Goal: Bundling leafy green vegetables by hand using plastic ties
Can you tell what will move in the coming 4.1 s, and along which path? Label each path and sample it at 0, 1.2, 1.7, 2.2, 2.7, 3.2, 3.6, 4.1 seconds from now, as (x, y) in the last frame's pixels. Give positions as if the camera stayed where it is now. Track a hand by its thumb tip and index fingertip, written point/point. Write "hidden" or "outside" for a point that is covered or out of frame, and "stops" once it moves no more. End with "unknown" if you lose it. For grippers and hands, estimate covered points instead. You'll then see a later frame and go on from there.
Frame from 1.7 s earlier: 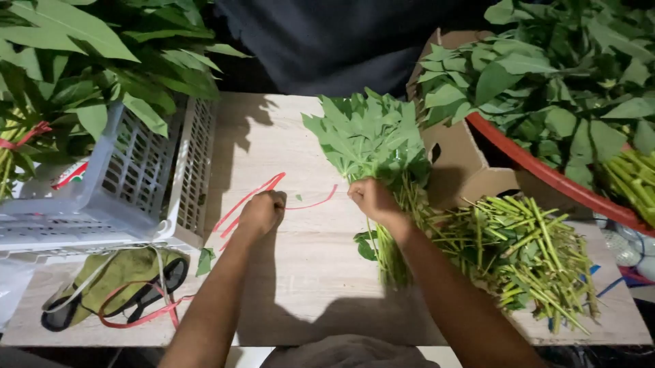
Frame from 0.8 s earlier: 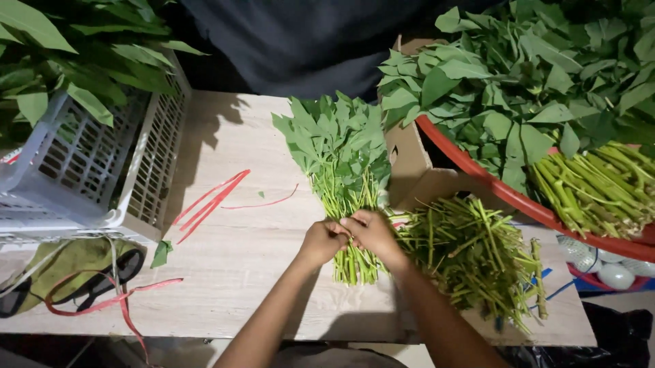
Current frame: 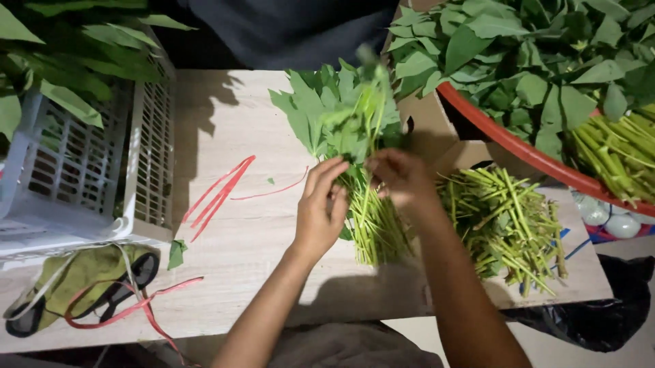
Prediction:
small bunch of leafy shoots: hidden (317, 246) (329, 219) (312, 202) (369, 208) (335, 231) (332, 247) (326, 242)
green vegetable stalk: (372, 138) (344, 141) (366, 170) (446, 174) hidden hidden hidden hidden
left hand: (339, 192)/(348, 164) (344, 155)/(345, 138) (348, 136)/(357, 137) (315, 117)/(330, 117) (348, 122)/(359, 127) (302, 150)/(319, 150) (317, 159)/(330, 161) (331, 154)/(342, 160)
right hand: (376, 163)/(370, 162) (358, 155)/(358, 151) (358, 149)/(352, 149) (446, 176)/(437, 164) (505, 184)/(506, 176) (463, 183)/(460, 176) (388, 214)/(390, 211) (392, 206)/(396, 206)

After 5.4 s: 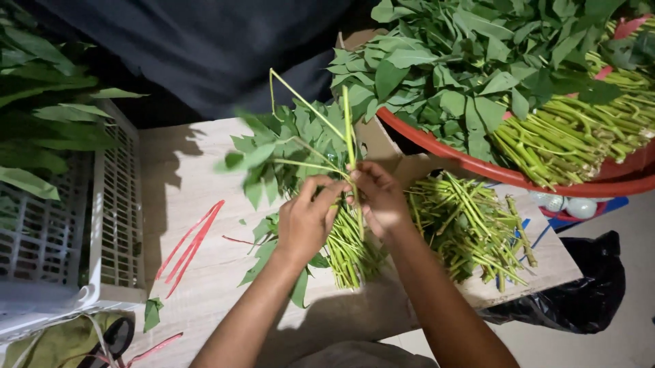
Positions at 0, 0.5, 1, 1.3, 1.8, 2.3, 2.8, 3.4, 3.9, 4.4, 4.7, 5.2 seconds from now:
small bunch of leafy shoots: (278, 245) (279, 241) (312, 268) (320, 254) (329, 239) (278, 233) (259, 255) (279, 269) (278, 227) (274, 271) (270, 279) (284, 274)
green vegetable stalk: (351, 158) (351, 161) (369, 153) (407, 187) (469, 203) hidden hidden hidden hidden hidden hidden hidden
green vegetable stalk: hidden hidden hidden hidden hidden hidden (351, 202) (314, 151) (311, 172) (322, 186) (310, 195) (337, 165)
left hand: (334, 201)/(345, 186) (340, 197)/(340, 186) (330, 203)/(339, 188) (307, 182)/(320, 167) (299, 164)/(304, 160) (186, 152)/(214, 183) (194, 173)/(209, 206) (289, 188)/(270, 181) (267, 151)/(268, 145) (318, 190)/(321, 201) (307, 204)/(311, 224) (318, 195)/(307, 213)
right hand: (353, 174)/(352, 167) (357, 174)/(358, 170) (383, 176)/(381, 174) (420, 204)/(415, 190) (480, 211)/(477, 201) (416, 210)/(412, 202) (360, 218)/(360, 220) (359, 204)/(357, 197) (361, 233)/(357, 228) (330, 193)/(321, 191) (321, 199)/(315, 191) (341, 167)/(337, 164)

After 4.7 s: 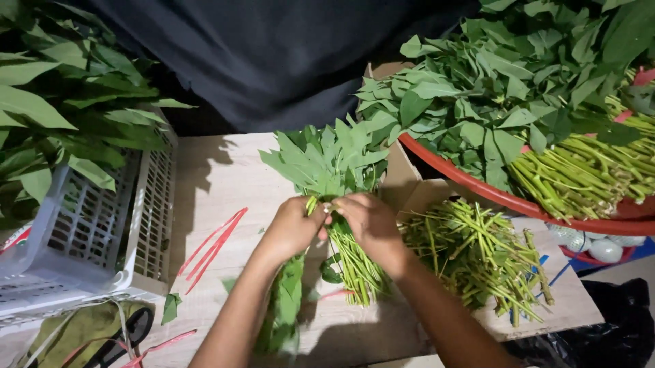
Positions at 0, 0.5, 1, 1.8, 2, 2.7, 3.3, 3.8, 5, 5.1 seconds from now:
small bunch of leafy shoots: (287, 281) (300, 278) (316, 260) (317, 263) (323, 253) (313, 255) (290, 256) (271, 265) (297, 288) (289, 283)
green vegetable stalk: (330, 206) (358, 180) (346, 212) (432, 214) (437, 226) (481, 221) hidden hidden hidden hidden
green vegetable stalk: hidden hidden hidden hidden hidden hidden hidden (366, 177) (338, 172) (333, 174)
left hand: (327, 215)/(329, 233) (338, 206)/(326, 222) (319, 181)/(326, 195) (286, 162)/(299, 174) (284, 158)/(297, 182) (269, 156)/(279, 181) (230, 159)/(236, 194) (366, 239)/(366, 227) (327, 198)/(324, 182) (329, 193)/(325, 172)
right hand: (339, 213)/(334, 204) (361, 182)/(358, 179) (339, 216)/(337, 209) (428, 216)/(441, 196) (469, 228)/(469, 228) (506, 222)/(505, 224) (378, 280)/(380, 269) (376, 220)/(363, 210) (355, 198)/(338, 192) (354, 199)/(337, 197)

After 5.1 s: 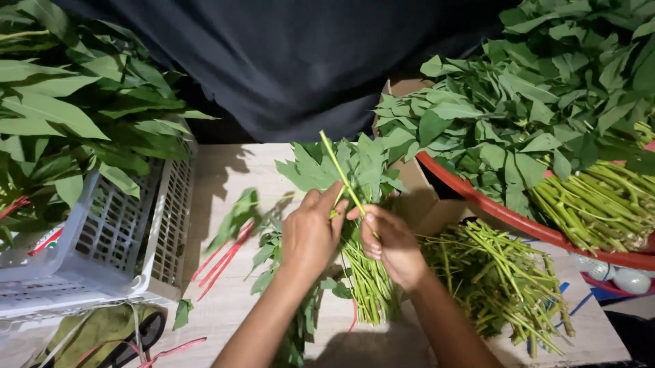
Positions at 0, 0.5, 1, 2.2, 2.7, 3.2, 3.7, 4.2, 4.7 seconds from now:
small bunch of leafy shoots: (302, 296) (329, 293) (283, 248) (322, 245) (333, 195) (323, 176) (289, 193) (266, 210) (272, 206)
green vegetable stalk: (349, 188) (351, 188) (402, 249) hidden hidden hidden hidden hidden hidden
left hand: (345, 207)/(342, 187) (343, 192)/(339, 199) (279, 162)/(283, 186) (251, 198)/(287, 226) (268, 273)/(302, 276) (226, 247)/(248, 221) (291, 224)/(290, 211) (254, 193)/(270, 207) (267, 186)/(277, 184)
right hand: (369, 214)/(352, 211) (352, 214)/(341, 204) (393, 261)/(393, 264) (360, 292)/(340, 309) (315, 209)/(292, 216) (303, 197)/(296, 187) (292, 237)/(294, 247) (285, 260)/(292, 291) (298, 244)/(294, 260)

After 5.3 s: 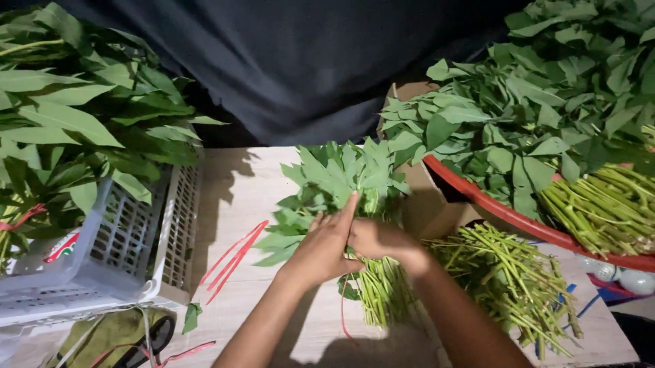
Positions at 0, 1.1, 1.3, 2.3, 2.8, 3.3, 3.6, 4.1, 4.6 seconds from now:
small bunch of leafy shoots: (305, 230) (193, 292) (197, 293) (256, 280) (274, 285) (276, 287) (288, 286) (287, 288) (318, 271)
thin red plastic tie: (343, 315) (300, 261) (282, 249) hidden hidden (283, 250) stops
green vegetable stalk: hidden hidden hidden hidden hidden hidden hidden (391, 241) (383, 225)
left hand: (363, 272)/(355, 192) (193, 222)/(198, 253) (198, 231)/(201, 243) (318, 246)/(305, 240) (329, 248)/(319, 240) (314, 237)/(307, 244) (331, 241)/(317, 265) (357, 258)/(354, 253) (380, 281)/(386, 267)
right hand: (345, 244)/(355, 253) (321, 256)/(321, 256) (296, 249)/(298, 249) (325, 226)/(317, 218) (336, 223)/(333, 222) (389, 259)/(395, 258) (392, 277)/(395, 278) (397, 242)/(390, 247) (388, 226)/(382, 229)

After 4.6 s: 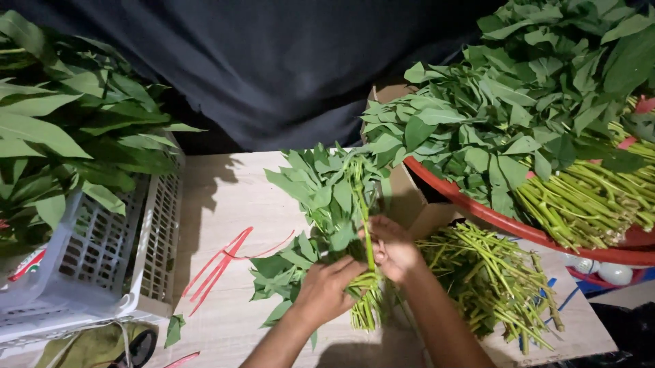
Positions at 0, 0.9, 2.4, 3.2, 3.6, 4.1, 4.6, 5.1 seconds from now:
small bunch of leafy shoots: (302, 274) (270, 262) (261, 239) (255, 220) (259, 203) (269, 191) (239, 139) (292, 207)
green vegetable stalk: (365, 225) (335, 204) (328, 210) (339, 224) (345, 223) (343, 215) (429, 246) (459, 270)
folded red plastic strip: (217, 267) (217, 267) (196, 274) (196, 272) (200, 259) (206, 249) (213, 237) hidden
left hand: (365, 281)/(371, 267) (330, 238)/(333, 216) (316, 221)/(314, 217) (302, 208)/(320, 182) (302, 196)/(323, 181) (249, 134)/(252, 133) (191, 78)/(208, 86) (268, 125)/(265, 151)
right hand: (371, 226)/(365, 229) (338, 212)/(341, 207) (332, 229)/(336, 224) (338, 219)/(336, 214) (344, 217)/(341, 211) (348, 226)/(340, 221) (441, 260)/(433, 246) (454, 273)/(449, 265)

